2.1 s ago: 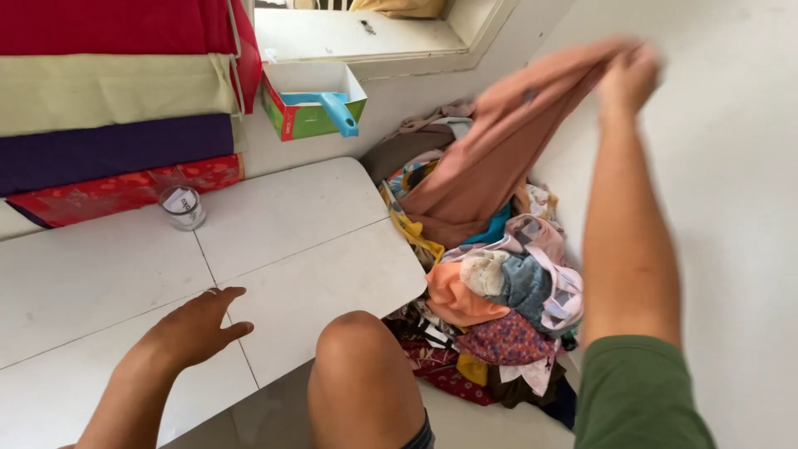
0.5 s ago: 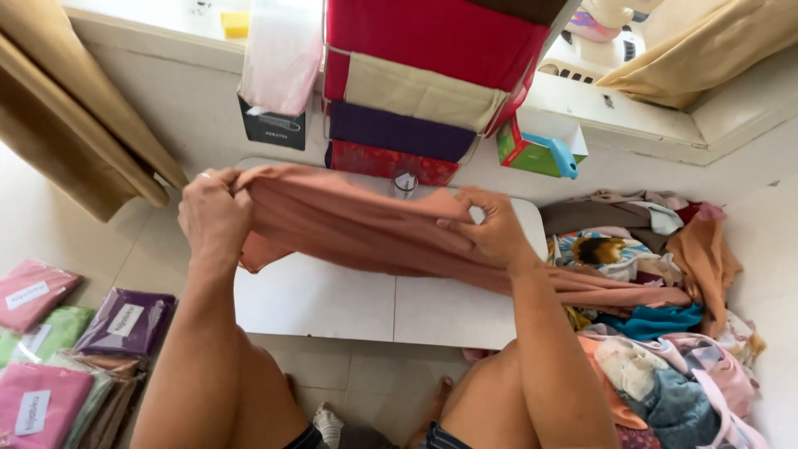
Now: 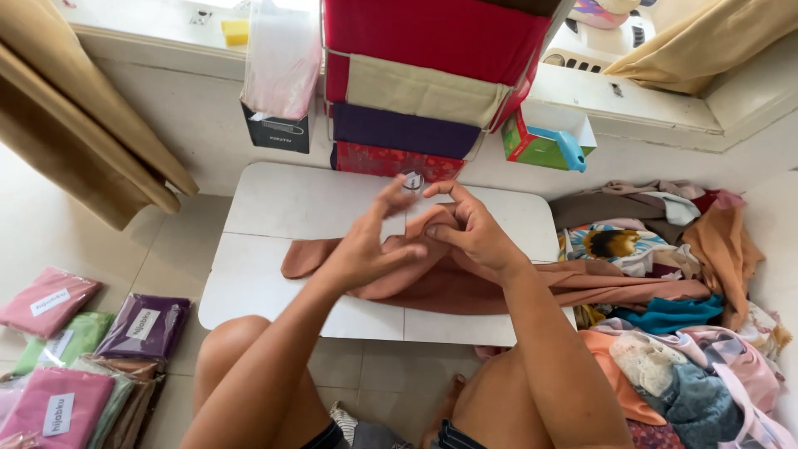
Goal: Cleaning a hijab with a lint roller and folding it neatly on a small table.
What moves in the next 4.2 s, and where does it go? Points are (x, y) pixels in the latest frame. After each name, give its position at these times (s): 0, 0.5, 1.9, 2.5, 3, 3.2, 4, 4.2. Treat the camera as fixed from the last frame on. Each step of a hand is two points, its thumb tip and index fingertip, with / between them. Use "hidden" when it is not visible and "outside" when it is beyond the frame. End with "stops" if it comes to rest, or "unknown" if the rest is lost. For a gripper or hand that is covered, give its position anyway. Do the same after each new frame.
dusty rose-brown hijab: (436, 277) (402, 272) (478, 257) (470, 255) (466, 251) (465, 249) (467, 256) (448, 287)
left hand: (423, 253)/(401, 174) (402, 226)/(402, 219) (359, 260)/(352, 264) (350, 238)/(351, 224) (336, 216)/(337, 215) (333, 204)/(342, 212) (354, 202)/(354, 208) (389, 232)/(388, 231)
right hand: (426, 235)/(422, 194) (422, 241)/(414, 214) (681, 185)/(670, 182) (683, 194)/(674, 192) (705, 208)/(688, 200) (684, 205)/(673, 198) (676, 207)/(677, 208) (594, 184)/(627, 174)

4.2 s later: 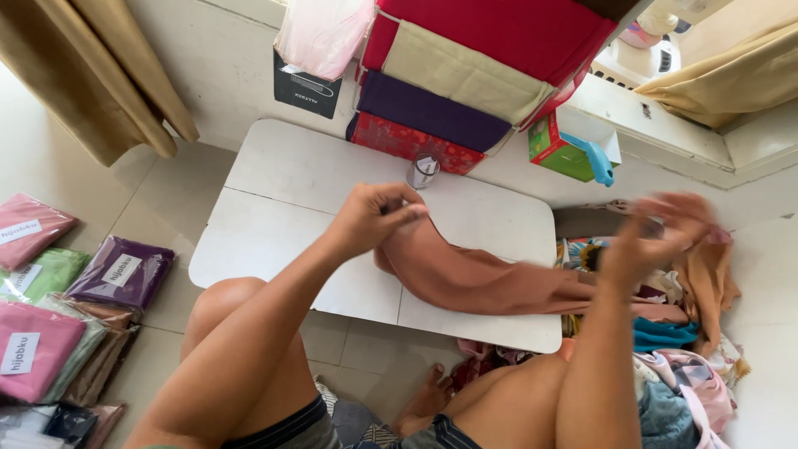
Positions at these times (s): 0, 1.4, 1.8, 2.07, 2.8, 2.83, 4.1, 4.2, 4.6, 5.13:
dusty rose-brown hijab: (474, 277) (496, 253) (431, 248) (428, 257) (383, 270) (383, 271) (411, 263) (411, 265) (410, 259) (389, 257)
left hand: (422, 212)/(421, 210) (394, 223)/(373, 228) (297, 176)/(264, 189) (317, 186)/(304, 180) (396, 249)/(386, 243) (392, 247)/(381, 242) (399, 223)/(396, 220) (400, 233)/(393, 222) (399, 220)/(385, 224) (365, 196)/(365, 187)
right hand: (639, 197)/(672, 193) (636, 190)/(635, 187) (739, 264)/(736, 253) (714, 226)/(691, 217) (447, 257)/(449, 250) (452, 257)/(453, 250) (496, 251)/(498, 246) (499, 252)/(500, 247) (498, 253)/(501, 248) (490, 281)/(492, 273)

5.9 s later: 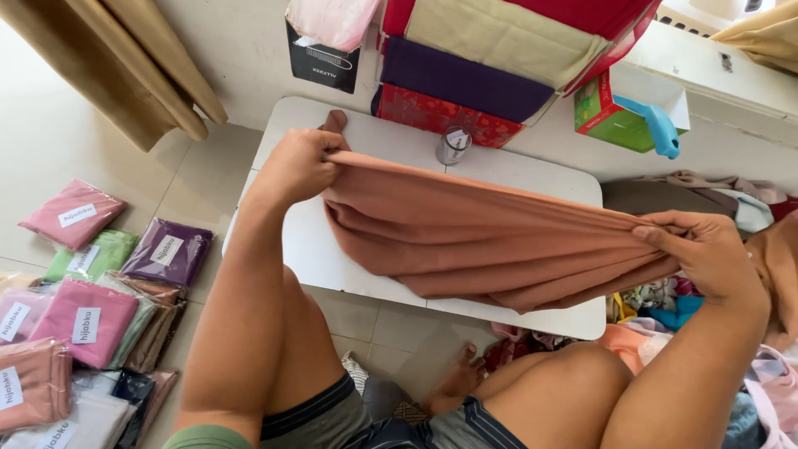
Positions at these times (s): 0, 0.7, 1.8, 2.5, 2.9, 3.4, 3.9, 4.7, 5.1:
dusty rose-brown hijab: (461, 237) (438, 245) (438, 247) (429, 262) (430, 257) stops
left hand: (323, 167)/(345, 161) (421, 177)/(423, 199) (431, 223)/(429, 232) (446, 246)/(440, 232) (439, 221)/(443, 227) (436, 217)/(435, 217) (452, 233)/(433, 231) (445, 206)/(446, 215) (451, 204)/(447, 202)
right hand: (644, 233)/(639, 224) (502, 231)/(520, 173) (466, 226)/(474, 222) (461, 230)/(459, 209) (458, 227)/(458, 211) (454, 224)/(450, 217) (455, 225)/(458, 218) (451, 223)/(453, 220) (448, 231)/(453, 225)

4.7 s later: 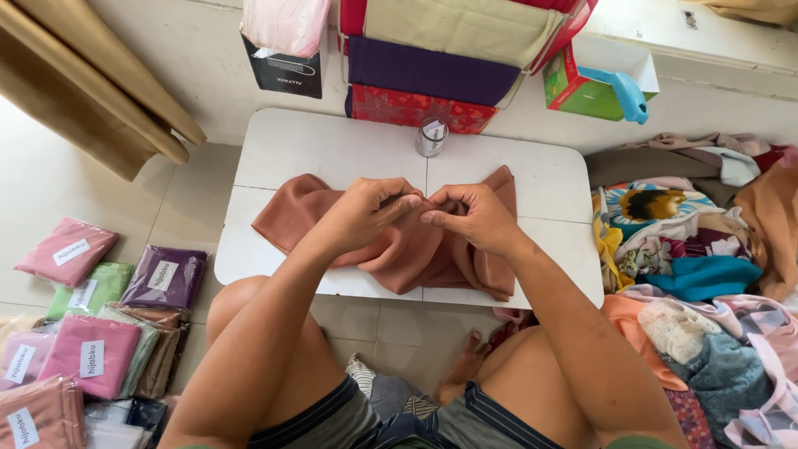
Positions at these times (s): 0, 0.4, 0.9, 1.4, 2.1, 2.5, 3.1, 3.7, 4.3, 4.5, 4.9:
dusty rose-brown hijab: (405, 249) (405, 249) (394, 223) (410, 262) (412, 261) (423, 259) (424, 256) (415, 257) (414, 239) (421, 237) (422, 238)
left hand: (412, 202)/(415, 211) (417, 200)/(414, 198) (356, 146)/(361, 152) (454, 218)/(452, 225) (446, 233)/(442, 235) (447, 227)/(439, 225) (440, 226)/(431, 226) (441, 230)/(435, 226) (414, 202)/(410, 200) (409, 201)/(407, 199) (413, 206)/(411, 204)
right hand: (424, 218)/(425, 215) (422, 226)/(427, 220) (432, 221)/(439, 181) (462, 200)/(466, 138) (460, 201)/(460, 198) (470, 187)/(465, 198) (460, 203)/(463, 186) (460, 205)/(463, 167) (487, 178)/(484, 185) (496, 193)/(491, 173) (504, 180)/(508, 147)

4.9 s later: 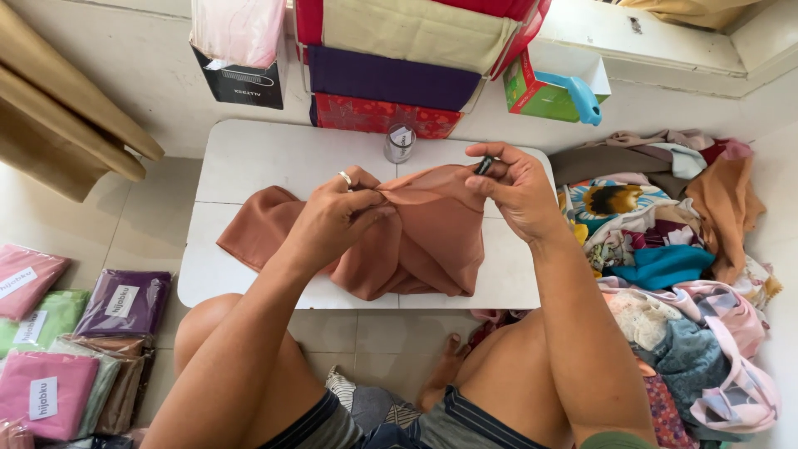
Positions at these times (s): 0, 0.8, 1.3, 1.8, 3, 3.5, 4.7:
dusty rose-brown hijab: (393, 243) (381, 261) (377, 250) (382, 214) (388, 225) (358, 191) (330, 201)
left hand: (382, 212)/(380, 210) (389, 218)/(387, 221) (368, 220)/(371, 216) (101, 127)/(121, 126) (318, 174)/(326, 180) (384, 214)/(385, 207) (399, 214)/(399, 204)
right hand: (470, 183)/(472, 151) (394, 227)/(399, 201) (456, 181)/(452, 169) (605, 176)/(620, 152) (512, 183)/(518, 159) (401, 212)/(407, 194) (394, 212)/(405, 185)

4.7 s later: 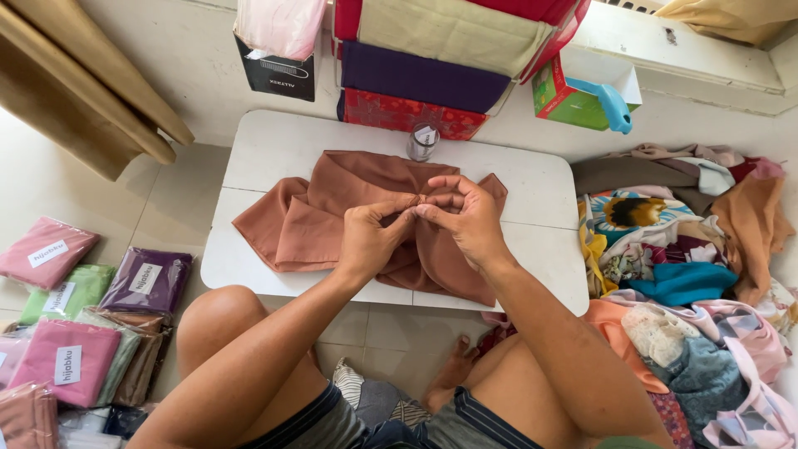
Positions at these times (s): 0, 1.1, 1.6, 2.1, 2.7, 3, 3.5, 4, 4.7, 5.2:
dusty rose-brown hijab: (355, 193) (355, 240) (308, 237) (389, 175) (408, 213) (388, 238) (395, 254) (399, 252) (411, 250) (395, 253)
left hand: (423, 211)/(424, 201) (371, 313)/(375, 312) outside/(9, 141) outside (232, 122)/(256, 131) (316, 170)/(334, 180) (361, 198)/(372, 217) (363, 200)/(371, 212) (370, 212)/(375, 215) (364, 179)/(365, 185)
right hand: (418, 209)/(430, 182) (390, 255)/(401, 288) (466, 204)/(485, 201) (654, 237)/(663, 226) (651, 212)/(650, 207) (545, 217)/(550, 185) (420, 201)/(411, 179) (441, 216)/(440, 177) (450, 183)/(445, 177) (440, 212)/(438, 203)

